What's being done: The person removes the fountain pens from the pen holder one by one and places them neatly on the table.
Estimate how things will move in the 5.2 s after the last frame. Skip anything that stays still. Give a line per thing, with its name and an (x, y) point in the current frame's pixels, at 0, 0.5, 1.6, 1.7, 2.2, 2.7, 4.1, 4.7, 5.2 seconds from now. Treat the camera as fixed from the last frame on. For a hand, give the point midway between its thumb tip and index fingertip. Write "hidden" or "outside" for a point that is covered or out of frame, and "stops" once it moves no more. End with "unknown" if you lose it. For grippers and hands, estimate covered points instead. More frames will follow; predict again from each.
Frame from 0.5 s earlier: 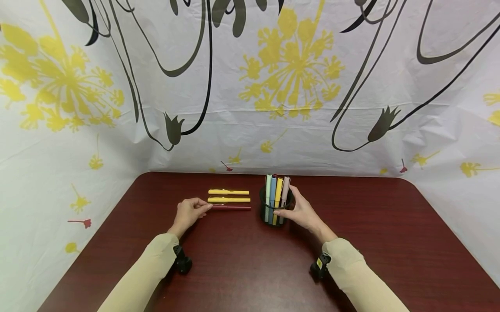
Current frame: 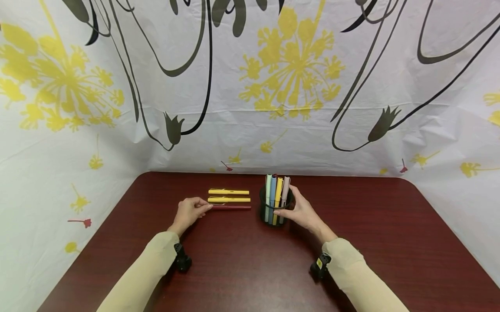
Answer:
left hand: (215, 207) (216, 207) (215, 205) (215, 205) (214, 205) (214, 194) (282, 180) (279, 181) (270, 181)

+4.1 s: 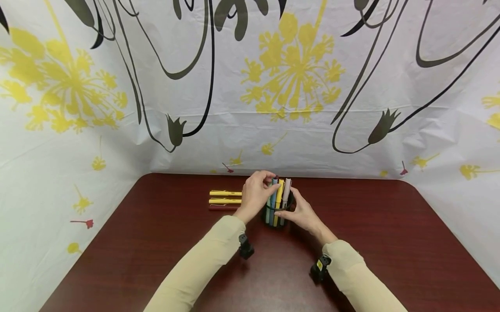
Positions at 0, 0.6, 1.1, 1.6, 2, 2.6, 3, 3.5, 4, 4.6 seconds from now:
light blue fountain pen: (273, 202) (272, 202) (268, 202) (265, 195) (257, 189) (231, 190) (230, 204) (231, 211) stops
left hand: (283, 181) (280, 183) (270, 182) (257, 179) (238, 177) (210, 187) (212, 199) (213, 206) (215, 211) (215, 213)

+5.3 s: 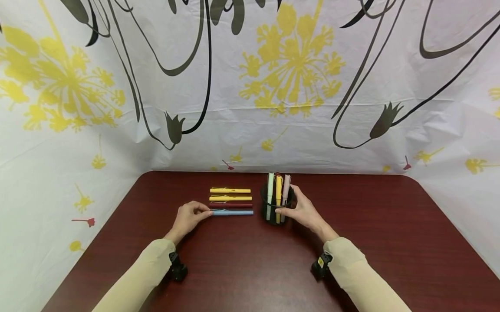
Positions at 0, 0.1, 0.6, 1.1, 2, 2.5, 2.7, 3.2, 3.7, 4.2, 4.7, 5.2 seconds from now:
light blue fountain pen: (232, 212) (232, 212) (231, 212) (231, 212) (231, 212) (218, 213) stops
left hand: (216, 213) (215, 214) (215, 213) (214, 212) (214, 209) (227, 196) (244, 190) (275, 180) (285, 180) (284, 181) (281, 183) (273, 183)

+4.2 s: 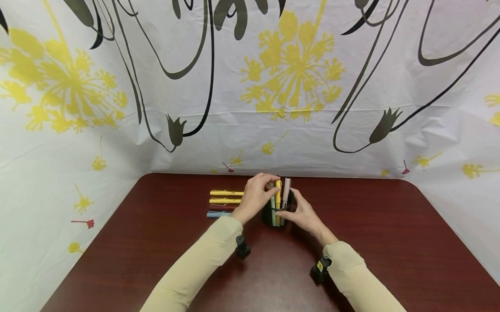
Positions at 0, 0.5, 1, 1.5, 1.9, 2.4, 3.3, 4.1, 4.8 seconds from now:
yellow fountain pen: (278, 202) (276, 204) (272, 204) (266, 197) (256, 193) (236, 194) (229, 216) (230, 222) (230, 223)
left hand: (285, 184) (282, 186) (273, 186) (258, 181) (238, 178) (215, 185) (211, 208) (212, 215) (213, 219)

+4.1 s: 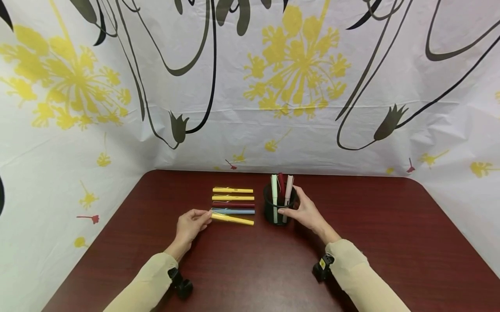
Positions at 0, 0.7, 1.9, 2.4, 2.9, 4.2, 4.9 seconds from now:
yellow fountain pen: (232, 219) (233, 220) (233, 220) (232, 220) (233, 220) (232, 219) (215, 219)

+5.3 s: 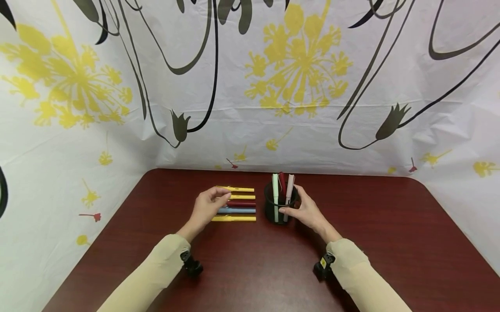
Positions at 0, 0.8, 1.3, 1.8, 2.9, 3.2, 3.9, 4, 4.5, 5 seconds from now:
pale pink fountain pen: (288, 197) (288, 197) (288, 197) (289, 197) (283, 199) (281, 200) (278, 200) (277, 200) (273, 193) (266, 191)
left hand: (235, 194) (285, 179) (293, 176) (299, 176) (293, 181) (290, 182) (282, 184) (280, 183) (268, 179) (251, 180)

